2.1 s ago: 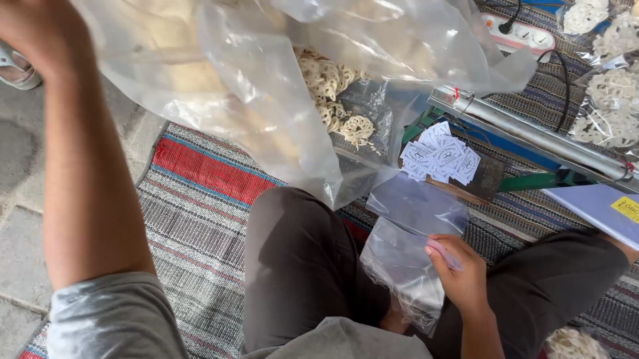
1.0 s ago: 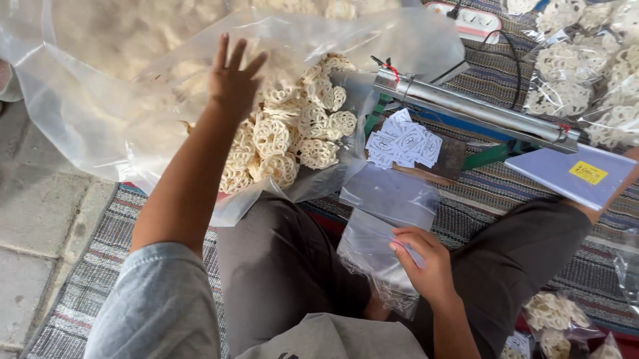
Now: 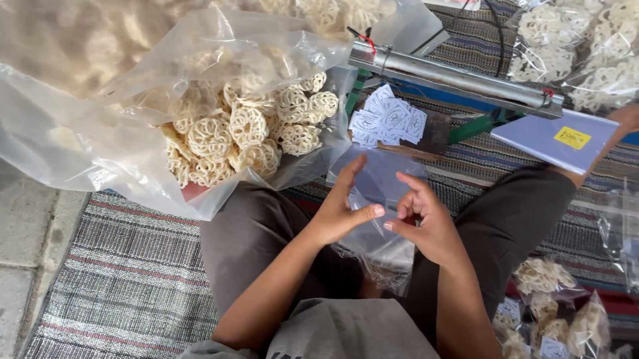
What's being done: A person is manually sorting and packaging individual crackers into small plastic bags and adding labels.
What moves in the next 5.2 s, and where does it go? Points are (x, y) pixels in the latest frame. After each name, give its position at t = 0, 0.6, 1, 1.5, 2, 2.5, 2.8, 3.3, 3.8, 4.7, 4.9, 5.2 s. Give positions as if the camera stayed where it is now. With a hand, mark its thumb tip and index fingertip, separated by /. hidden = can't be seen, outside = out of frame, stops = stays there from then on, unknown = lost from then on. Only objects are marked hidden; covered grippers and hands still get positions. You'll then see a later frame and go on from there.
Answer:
small clear plastic bag: (379, 211) (370, 206) (373, 205) (379, 198) (374, 206) (359, 189) (362, 189) (366, 193) (368, 201) (365, 196) (368, 197) (362, 204)
round white lattice cracker: hidden hidden hidden hidden (244, 120) (244, 120) (247, 132) (370, 148) (374, 191) (373, 186) (378, 178) (366, 197)
round white lattice cracker: hidden hidden hidden hidden hidden hidden hidden (292, 127) (292, 127) (316, 119) (355, 132) (368, 166)
left hand: (385, 210)/(364, 156) (360, 186)/(364, 177) (375, 192)/(370, 213) (339, 158)/(355, 162) (371, 197)/(374, 173) (354, 178)/(352, 179) (355, 178)/(347, 178) (362, 181)/(365, 178) (365, 178)/(366, 176) stops
right hand: (387, 224)/(399, 175) (367, 187)/(385, 170) (385, 177)/(384, 166) (395, 232)/(399, 214) (388, 191)/(381, 191) (246, 140)/(233, 123) (265, 132)/(241, 114) (383, 145)/(377, 120) (362, 175)/(378, 177) (328, 124)/(327, 86) (367, 133)/(363, 106) (378, 163)/(366, 154)

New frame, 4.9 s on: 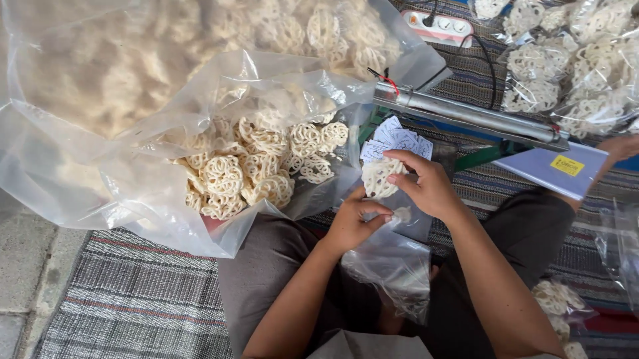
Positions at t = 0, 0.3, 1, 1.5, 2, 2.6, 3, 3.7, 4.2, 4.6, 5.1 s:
small clear plastic bag: (391, 237) (387, 245) (385, 248) (344, 193) (309, 163) (393, 223) (407, 246) (412, 250) (401, 221) (368, 192) (366, 196)
round white lattice cracker: (397, 216) (387, 236) (386, 248) (354, 209) (320, 183) (382, 231) (390, 252) (392, 259) (382, 238) (360, 212) (358, 212)
round white lattice cracker: (381, 177) (393, 209) (385, 232) (341, 191) (302, 163) (394, 222) (405, 248) (407, 252) (394, 224) (366, 192) (364, 195)
round white lattice cracker: hidden hidden hidden (301, 163) (353, 187) (456, 235) (450, 252) (431, 247) (405, 212) (372, 177) (370, 179)
small white printed paper label: hidden hidden hidden hidden hidden hidden hidden hidden hidden (401, 151) (404, 166)
left hand: (387, 218)/(391, 215) (391, 223)/(393, 219) (391, 231)/(397, 222) (351, 223)/(334, 164) (315, 188)/(281, 146) (378, 240)/(380, 201) (395, 265)/(407, 224) (397, 275)/(410, 235) (388, 256)/(392, 211) (378, 225)/(360, 186) (379, 225)/(356, 186)
right hand: (390, 177)/(386, 152) (399, 204)/(388, 195) (396, 224)/(396, 231) (387, 133)/(361, 124) (336, 175)/(336, 160) (460, 243)/(464, 218) (454, 252)/(452, 244) (447, 245)/(442, 245) (434, 187)/(427, 183) (393, 152)/(409, 144) (405, 165)/(411, 164)

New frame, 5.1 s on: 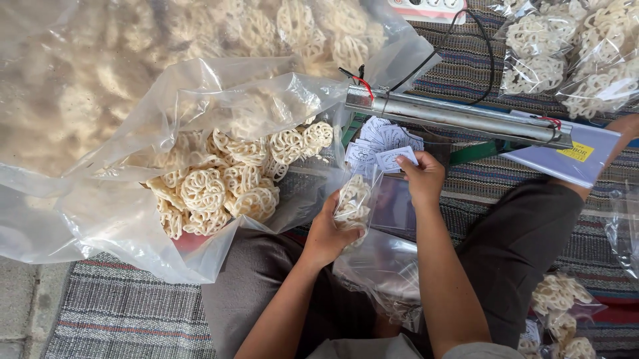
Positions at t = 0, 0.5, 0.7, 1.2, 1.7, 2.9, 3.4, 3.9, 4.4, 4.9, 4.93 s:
small clear plastic bag: (355, 201) (356, 204) (356, 205) (380, 212) (402, 232) (408, 250) (442, 302) (479, 303) (444, 254) (447, 207) (448, 203)
round white lattice cracker: (349, 217) (351, 221) (352, 222) (367, 230) (383, 245) (390, 266) (440, 322) (438, 288) (437, 259) (436, 233) (438, 229)
round white lattice cracker: (351, 202) (353, 207) (353, 208) (372, 219) (391, 238) (397, 258) (442, 308) (442, 272) (442, 242) (443, 215) (445, 211)
round white lattice cracker: (355, 187) (356, 192) (357, 193) (382, 208) (409, 237) (416, 257) (464, 310) (507, 313) (459, 255) (467, 189) (470, 184)
small white printed paper label: (396, 160) (404, 154) (408, 155) (441, 188) (429, 242) (416, 247) (446, 278) (447, 261) (447, 245) (465, 198) (467, 194)
left hand: (370, 233)/(344, 191) (369, 235)/(342, 194) (371, 236)/(344, 194) (380, 247)/(366, 201) (378, 249)/(387, 218) (392, 274)/(391, 234) (416, 305)/(429, 262) (442, 310)/(439, 312) (425, 256)/(440, 243) (428, 174)/(425, 176) (428, 168)/(425, 170)
right hand: (398, 159)/(404, 157) (416, 159)/(429, 155) (416, 157)/(428, 157) (452, 189)/(462, 191) (442, 244)/(446, 211) (478, 260)/(472, 237) (468, 284)/(460, 275) (543, 321)/(546, 324) (471, 254)/(474, 234) (502, 188)/(496, 199) (505, 184)/(499, 190)

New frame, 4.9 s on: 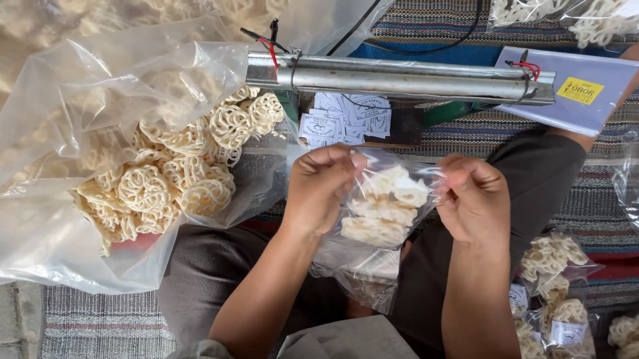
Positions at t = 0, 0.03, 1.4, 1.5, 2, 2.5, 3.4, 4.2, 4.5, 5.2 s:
small clear plastic bag: (387, 199) (388, 195) (422, 152) (422, 152) (404, 156) (361, 155) (383, 174) (432, 354) (437, 331) outside
round white lattice cracker: (373, 231) (375, 226) (417, 181) (416, 181) (397, 186) (353, 191) hidden hidden hidden hidden
round white lattice cracker: (382, 209) (384, 205) (423, 158) (422, 158) (401, 162) (358, 163) hidden hidden hidden hidden
round white lattice cracker: (393, 184) (396, 179) (430, 126) (429, 126) (407, 129) (363, 128) hidden hidden hidden hidden
small white printed paper label: (409, 186) (412, 182) (436, 136) (436, 136) (423, 139) (368, 151) hidden hidden hidden hidden
left hand: (360, 162)/(357, 165) (358, 155)/(356, 158) (377, 105)/(381, 102) (377, 105)/(381, 103) (352, 110)/(357, 105) (311, 100)/(315, 104) (348, 198)/(338, 192) outside outside (347, 188)/(346, 186)
right hand: (457, 170)/(452, 184) (461, 166)/(455, 173) (509, 106)/(498, 113) (508, 105)/(499, 114) (487, 110)/(481, 118) (426, 105)/(425, 115) (418, 189)/(499, 134) outside/(478, 294) outside/(480, 289) (525, 254)/(474, 226)

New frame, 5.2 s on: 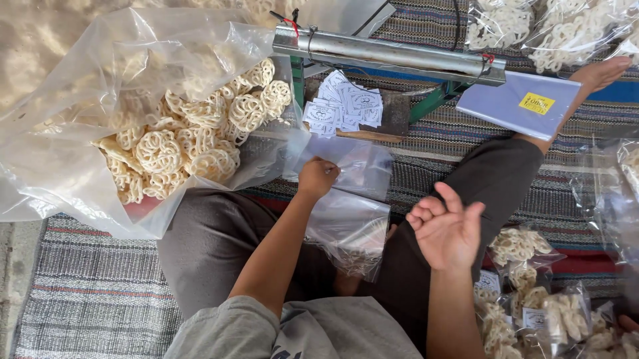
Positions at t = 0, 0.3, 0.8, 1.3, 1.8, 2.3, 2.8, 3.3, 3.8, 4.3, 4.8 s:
small clear plastic bag: (347, 167) (341, 203) (311, 204) (315, 197) (319, 202) (308, 202) (302, 221) (294, 236) (314, 197) (317, 192) (308, 192)
pair of white lattice crackers: hidden hidden (258, 103) (258, 103) (251, 120) (302, 131) (311, 190) (301, 220) (317, 180) (323, 179) (314, 181)
left hand: (337, 170)/(336, 169) (337, 197)/(346, 206) (311, 203)/(314, 178) (293, 196)/(293, 197) (294, 195)/(292, 198) (306, 190)/(309, 189) (305, 185)/(308, 187) (305, 177)/(309, 177) (314, 204)/(321, 191) (316, 209)/(323, 184) (313, 193)/(315, 177)
right hand: (481, 206)/(443, 184) (359, 209)/(377, 157) (331, 194)/(324, 197) (247, 138)/(243, 91) (257, 137)/(239, 110) (302, 131)/(316, 84) (323, 172)/(323, 157) (306, 224)/(310, 181) (314, 191)/(316, 149) (332, 161)/(337, 140) (317, 163)/(321, 144)

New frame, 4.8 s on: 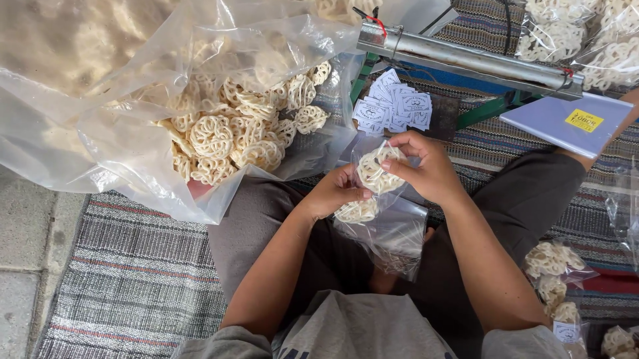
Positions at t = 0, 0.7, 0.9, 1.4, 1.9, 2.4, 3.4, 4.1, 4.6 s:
small clear plastic bag: (366, 194) (374, 195) (371, 196) (287, 161) (324, 168) (372, 189) (352, 181) stops
pair of white lattice crackers: (371, 184) (376, 194) (370, 206) (299, 177) (324, 189) (365, 199) (349, 203) (346, 207) (346, 207)
round white lattice cracker: (310, 119) (310, 119) (310, 119) (310, 119) (315, 130) (418, 166) (358, 178) stops
left hand: (369, 196)/(371, 180) (367, 219)/(378, 183) (363, 223)/(381, 186) (279, 177)/(293, 134) (318, 198)/(315, 147) (357, 219)/(368, 166) (360, 192)/(358, 166) stops
right hand: (383, 167)/(387, 148) (397, 154)/(394, 155) (391, 162)/(395, 171) (318, 139)/(312, 124) (327, 123)/(322, 124) (424, 150)/(424, 139) (412, 115)/(414, 97) (428, 116)/(437, 112) (424, 125)/(435, 116)

